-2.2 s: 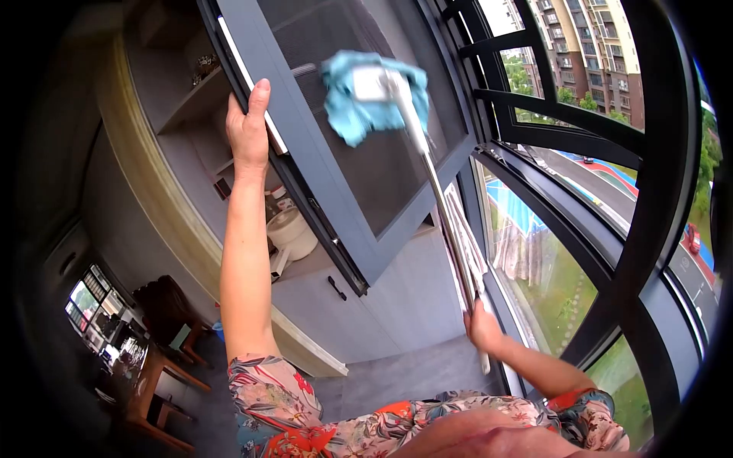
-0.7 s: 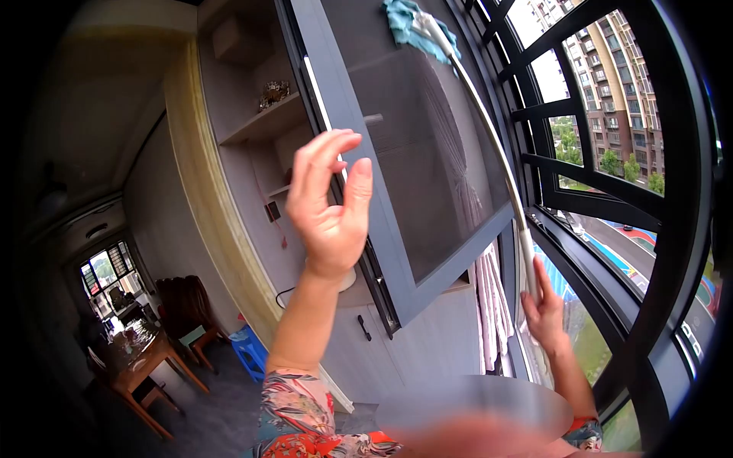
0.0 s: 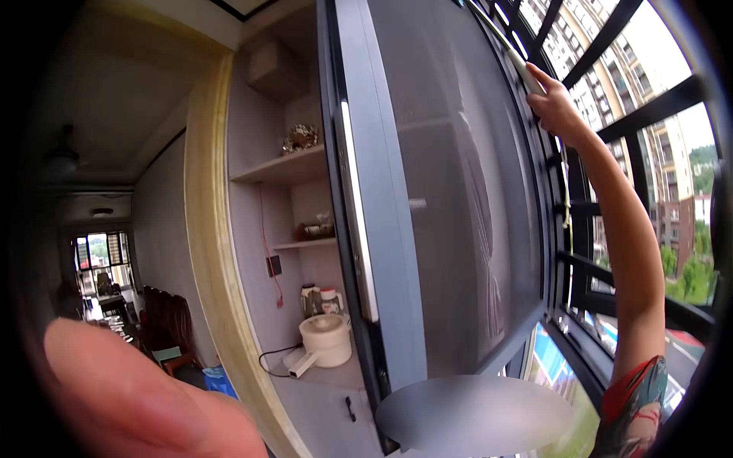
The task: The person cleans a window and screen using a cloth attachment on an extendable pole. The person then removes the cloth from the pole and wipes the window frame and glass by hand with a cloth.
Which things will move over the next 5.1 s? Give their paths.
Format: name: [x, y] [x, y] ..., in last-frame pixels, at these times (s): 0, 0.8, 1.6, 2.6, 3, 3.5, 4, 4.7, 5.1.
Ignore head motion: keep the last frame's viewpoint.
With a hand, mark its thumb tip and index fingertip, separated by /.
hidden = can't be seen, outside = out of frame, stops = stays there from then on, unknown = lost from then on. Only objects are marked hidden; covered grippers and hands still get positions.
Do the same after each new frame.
metal-pole flat mop with blue cloth: [499, 37] [480, 56] [522, 228] [513, 92] [534, 186] [540, 300] [514, 310] [500, 149] [472, 341]
gray-framed window sash with mesh screen: [452, 183] [452, 183] [421, 294] [439, 258] [420, 296] [451, 309] [493, 298] [460, 276] [480, 255]
left hand: [284, 443]/[205, 352] [366, 259]/[316, 200] [392, 262]/[343, 209] [387, 266]/[351, 216] [396, 268]/[360, 217] [394, 264]/[356, 218] [397, 266]/[348, 217] [392, 266]/[347, 216] [383, 263]/[339, 217]
right hand: [529, 101]/[525, 68] [483, 80]/[479, 48] [518, 375]/[534, 334] [518, 110]/[511, 76] [542, 266]/[547, 225] [511, 433]/[533, 395] outside/[500, 446] [492, 184]/[502, 122] outside

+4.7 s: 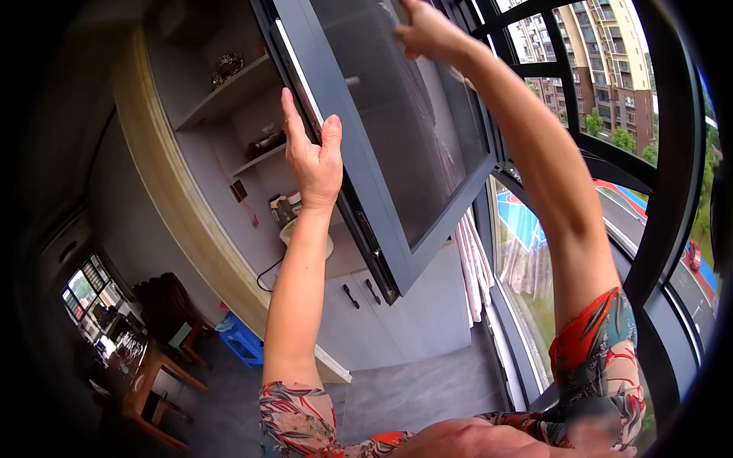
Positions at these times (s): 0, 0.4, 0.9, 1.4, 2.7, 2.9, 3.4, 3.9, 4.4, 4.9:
metal-pole flat mop with blue cloth: [403, 14] [429, 187] outside [414, 196] [478, 270] [475, 266] [478, 264] [467, 283] [452, 281] [500, 225]
gray-framed window sash with mesh screen: [389, 109] [401, 94] [376, 85] [413, 114] [438, 184] [438, 184] [438, 184] [413, 187] [424, 185] [410, 190]
left hand: [333, 117]/[287, 92] [326, 118]/[281, 96] [329, 117]/[285, 98] [355, 137]/[305, 107] [515, 305]/[510, 302] [509, 305]/[504, 302] [492, 301]/[488, 294] [354, 245]/[363, 230] stops
right hand: [402, 40]/outside [458, 380]/[466, 352] [446, 137]/[440, 68] [460, 396]/[467, 369] [543, 426]/[544, 421] [528, 440]/[527, 440] [518, 392]/[526, 362] [508, 405]/[511, 376] [494, 383]/[494, 373] [500, 306]/[495, 308]

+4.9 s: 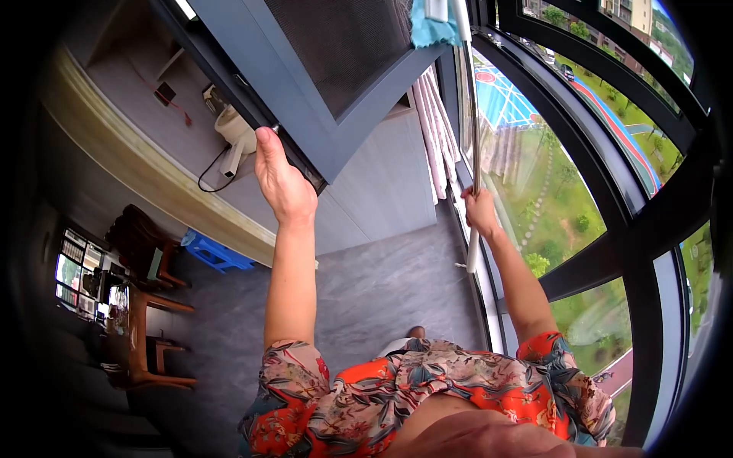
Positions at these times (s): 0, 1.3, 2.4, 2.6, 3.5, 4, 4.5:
metal-pole flat mop with blue cloth: [473, 97] [423, 97] [441, 144] [436, 138] [407, 141] [415, 150] [386, 159]
gray-framed window sash with mesh screen: [338, 40] [349, 72] [338, 57] [342, 66] [336, 80] stops
left hand: [254, 132]/[275, 108] [257, 132]/[279, 104] [257, 134]/[283, 112] [270, 136]/[284, 114] [354, 302]/[350, 255] [357, 327]/[351, 272] [310, 323]/[310, 275]
right hand: [470, 196]/[464, 197] [432, 222]/[425, 225] [416, 256]/[420, 263] [400, 242]/[406, 249] [427, 61]/[430, 67] [433, 57]/[436, 59] [414, 79]/[414, 86]

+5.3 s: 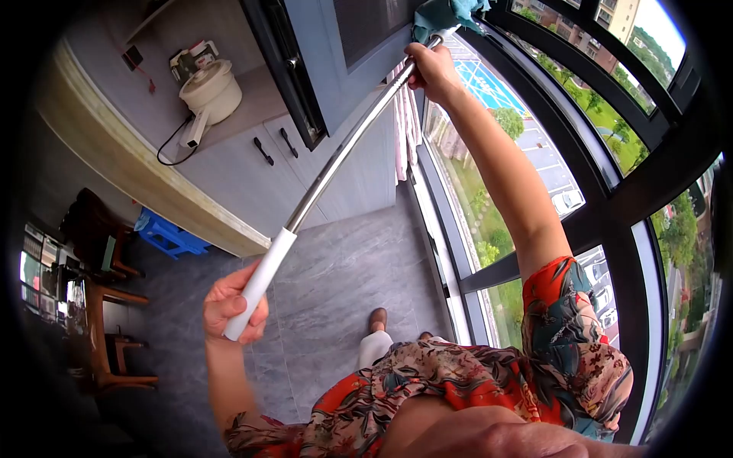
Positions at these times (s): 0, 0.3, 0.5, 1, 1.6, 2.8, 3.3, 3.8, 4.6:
metal-pole flat mop with blue cloth: [366, 120] [350, 124] [341, 131] [296, 220] [393, 111] [350, 129] [406, 116] [370, 157] [427, 124]
left hand: [241, 302]/[265, 259] [218, 314]/[244, 273] [208, 346]/[231, 313] [224, 413]/[227, 396] [288, 295]/[315, 277] [246, 358]/[258, 347] [339, 304]/[338, 287] [343, 358]/[344, 351] [385, 295]/[381, 283]
right hand: [407, 48]/[410, 60] [394, 48]/[400, 59] [373, 62]/[381, 67] [297, 168]/[317, 158] [401, 49]/[408, 59] [369, 62]/[370, 82] [426, 30]/[438, 39] [374, 85]/[386, 82] [431, 48]/[434, 53]

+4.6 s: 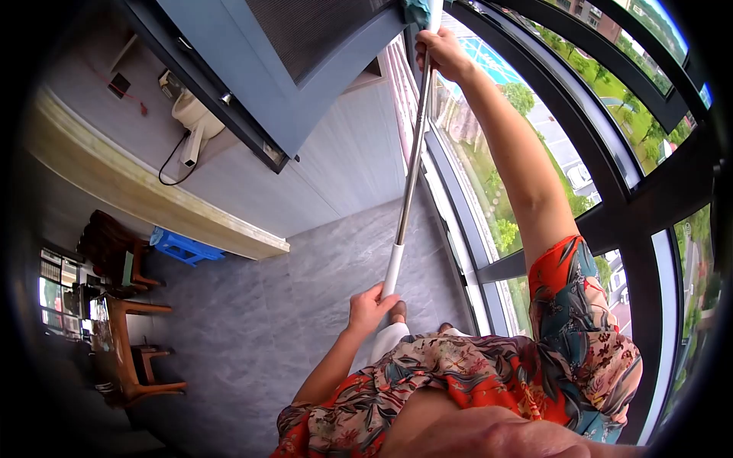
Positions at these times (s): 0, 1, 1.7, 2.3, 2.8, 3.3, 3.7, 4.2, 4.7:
metal-pole flat mop with blue cloth: [420, 120] [505, 251] [517, 302] [513, 293] [517, 294] [519, 268] [490, 200] [520, 71] [561, 49]
gray-framed window sash with mesh screen: [309, 29] [340, 19] [589, 62] [604, 2] outside [572, 4] stops
left hand: [393, 298]/[388, 286] [401, 191]/[376, 148] [625, 240]/[621, 154] unknown
right hand: [417, 36]/[421, 41] [496, 285]/[497, 283] [501, 331]/[503, 327] [494, 318]/[504, 322] [496, 321]/[502, 320] [501, 282]/[502, 276] [488, 193]/[485, 181] [531, 60]/[520, 67] [549, 21]/[557, 45]

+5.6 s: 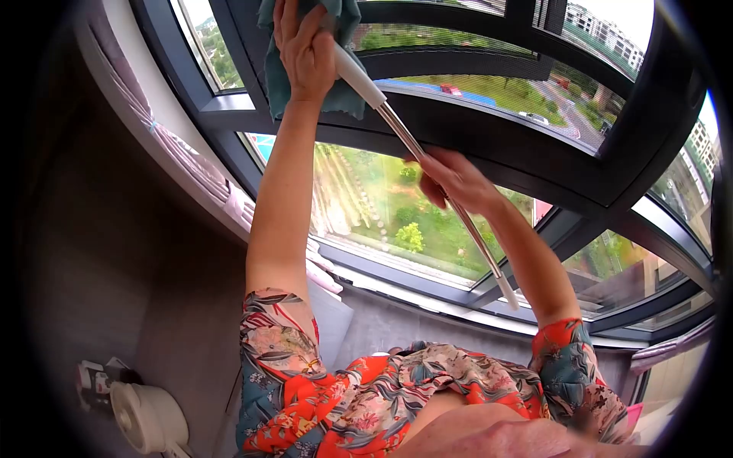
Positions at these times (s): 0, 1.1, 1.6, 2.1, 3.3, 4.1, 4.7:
metal-pole flat mop with blue cloth: [401, 132] [423, 71] [473, 161] [528, 104] [569, 175] [563, 194] [567, 193]
left hand: [329, 26]/[324, 7] outside [439, 37]/[447, 17] unknown
right hand: [422, 159]/[410, 169] [467, 154]/[446, 159] [512, 323]/[499, 352] [538, 276]/[520, 302] [582, 399]/[589, 402] [568, 439]/[556, 430] [562, 417]/[568, 405]

